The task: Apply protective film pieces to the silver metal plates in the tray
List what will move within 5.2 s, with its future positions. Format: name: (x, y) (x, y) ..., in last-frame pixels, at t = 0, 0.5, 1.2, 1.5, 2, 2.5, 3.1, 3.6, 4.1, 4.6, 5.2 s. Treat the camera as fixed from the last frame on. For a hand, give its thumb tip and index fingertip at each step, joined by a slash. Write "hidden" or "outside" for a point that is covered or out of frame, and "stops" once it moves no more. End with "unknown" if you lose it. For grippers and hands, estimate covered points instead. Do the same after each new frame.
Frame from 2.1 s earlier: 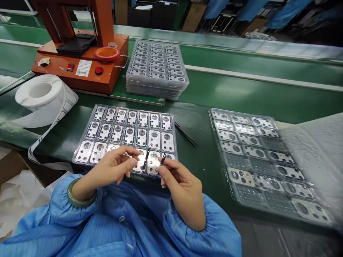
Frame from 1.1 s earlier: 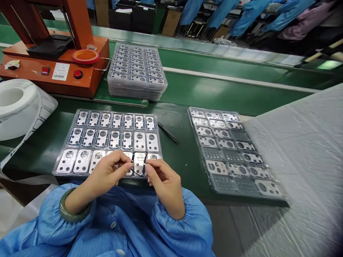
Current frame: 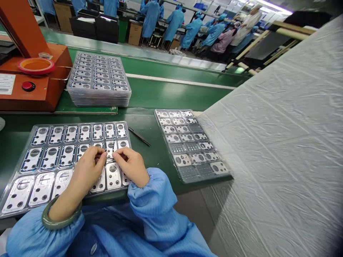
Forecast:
left hand: (106, 153)/(105, 155) (103, 152)/(104, 156) (103, 156)/(104, 160) (103, 156)/(104, 160) (103, 156)/(104, 159) (102, 157)/(104, 160) (103, 158)/(104, 160) (103, 158)/(104, 160) (104, 159)/(104, 158) (102, 159)/(104, 159) (100, 157)/(104, 156)
right hand: (115, 154)/(114, 158) (113, 155)/(113, 162) (113, 156)/(115, 163) (113, 156)/(114, 163) (113, 156)/(115, 163) (113, 156)/(114, 163) (113, 158)/(113, 163) (113, 160)/(114, 164) (113, 161)/(114, 163) (110, 160)/(114, 161) (116, 157)/(118, 156)

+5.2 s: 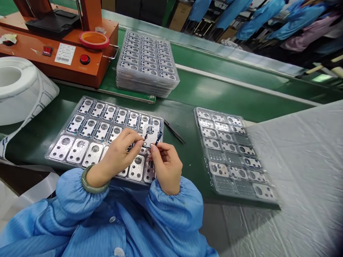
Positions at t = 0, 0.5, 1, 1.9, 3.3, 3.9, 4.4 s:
dark blue protective film piece: (152, 138) (155, 135) (152, 138) (146, 143) (139, 147) stops
silver metal plate with holes: (152, 136) (156, 132) (151, 136) (145, 141) (139, 145) stops
left hand: (140, 142)/(143, 142) (144, 142)/(144, 127) (144, 140)/(143, 139) (141, 140)/(138, 144) (134, 136)/(133, 145) (133, 134)/(134, 142) (132, 134)/(134, 141)
right hand: (153, 147)/(154, 146) (154, 146)/(156, 144) (150, 148)/(150, 147) (146, 154)/(146, 155) (144, 157)/(142, 159) (151, 157)/(147, 148) (142, 155)/(142, 159)

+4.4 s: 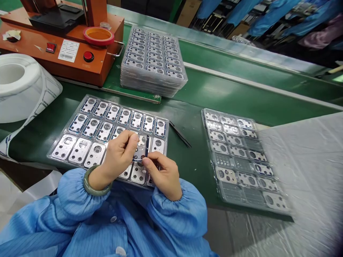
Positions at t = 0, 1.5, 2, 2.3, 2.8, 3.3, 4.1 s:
dark blue protective film piece: (141, 148) (149, 166) (150, 164) (147, 161) (145, 164) (147, 163) (144, 148)
silver metal plate with holes: (140, 148) (149, 166) (150, 164) (147, 163) (145, 164) (147, 163) (144, 148)
left hand: (135, 136)/(137, 144) (149, 152)/(146, 159) (148, 151)/(145, 159) (152, 153)/(148, 154) (140, 153)/(145, 157) (141, 148)/(143, 154) (138, 135)/(135, 141)
right hand: (145, 158)/(145, 162) (159, 156)/(150, 162) (156, 158)/(151, 166) (149, 158)/(152, 169) (146, 160)/(151, 171) (149, 159)/(155, 170) (149, 159)/(149, 161)

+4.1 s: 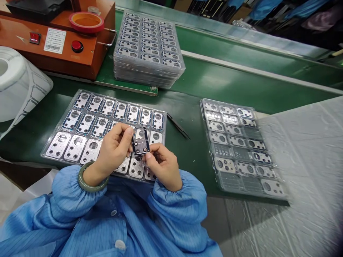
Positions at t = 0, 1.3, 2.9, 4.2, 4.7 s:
dark blue protective film piece: (140, 142) (141, 135) stops
silver metal plate with holes: (140, 142) (141, 135) stops
dark blue protective film piece: hidden hidden (2, 160) (90, 136) (129, 148)
white film backing strip: (11, 126) (11, 126) (4, 148) (2, 145) (2, 145)
left hand: (133, 129)/(132, 135) (104, 130)/(109, 134) (2, 158)/(4, 157) (92, 138)/(87, 144) (139, 152)/(129, 143)
right hand: (146, 153)/(146, 155) (136, 141)/(144, 141) unknown

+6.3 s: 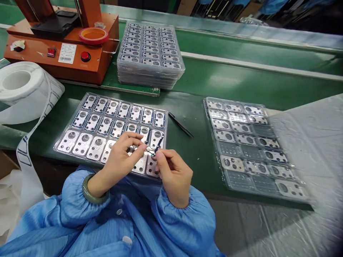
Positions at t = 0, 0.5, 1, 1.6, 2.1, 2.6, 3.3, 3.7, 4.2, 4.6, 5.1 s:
silver metal plate with holes: (157, 138) (157, 138) (157, 138) (157, 138) (157, 138) (157, 138) (157, 138) (158, 138) (165, 133) (168, 133) (165, 135)
dark blue protective film piece: (153, 145) (159, 141) (159, 140) (159, 142) (158, 142) (159, 141) (158, 140) (158, 139) (167, 134) (168, 134) (166, 136)
left hand: (145, 145)/(144, 148) (154, 141)/(154, 145) (154, 142)/(154, 144) (154, 142)/(154, 144) (153, 142)/(154, 143) (152, 143)/(153, 144) (151, 143)/(152, 143) (152, 143)/(153, 143) (154, 140)/(157, 139) (154, 141)/(158, 132) (157, 138)/(156, 138)
right hand: (159, 152)/(155, 155) (165, 144)/(162, 146) (164, 144)/(162, 149) (163, 144)/(161, 149) (164, 145)/(161, 148) (164, 146)/(161, 149) (162, 147)/(160, 150) (164, 147)/(162, 147) (166, 144)/(167, 143) (168, 146)/(169, 144) (165, 148)/(166, 146)

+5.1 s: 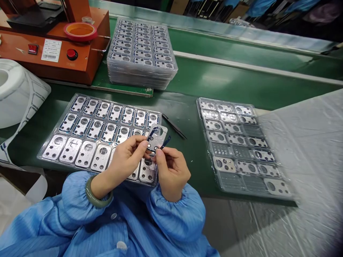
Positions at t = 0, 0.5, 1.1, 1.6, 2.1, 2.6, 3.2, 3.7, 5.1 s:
silver metal plate with holes: (157, 138) (154, 142) (151, 144) (148, 147) (144, 149) (141, 150) (139, 151) (138, 148) (149, 162)
dark blue protective film piece: (158, 140) (155, 143) (151, 146) (148, 148) (145, 150) (142, 152) (140, 152) (139, 149) (149, 162)
left hand: (149, 142)/(148, 141) (146, 143)/(146, 144) (143, 142)/(142, 144) (139, 141)/(140, 145) (135, 140)/(138, 146) (132, 138)/(135, 143) (132, 138)/(134, 143) (130, 136)/(132, 141) (147, 148)/(145, 154)
right hand: (157, 152)/(158, 150) (155, 156)/(156, 154) (152, 159)/(153, 157) (150, 161)/(150, 160) (148, 161)/(147, 160) (146, 162)/(145, 161) (149, 166)/(145, 159) (155, 164)/(158, 148) (155, 156)/(153, 167)

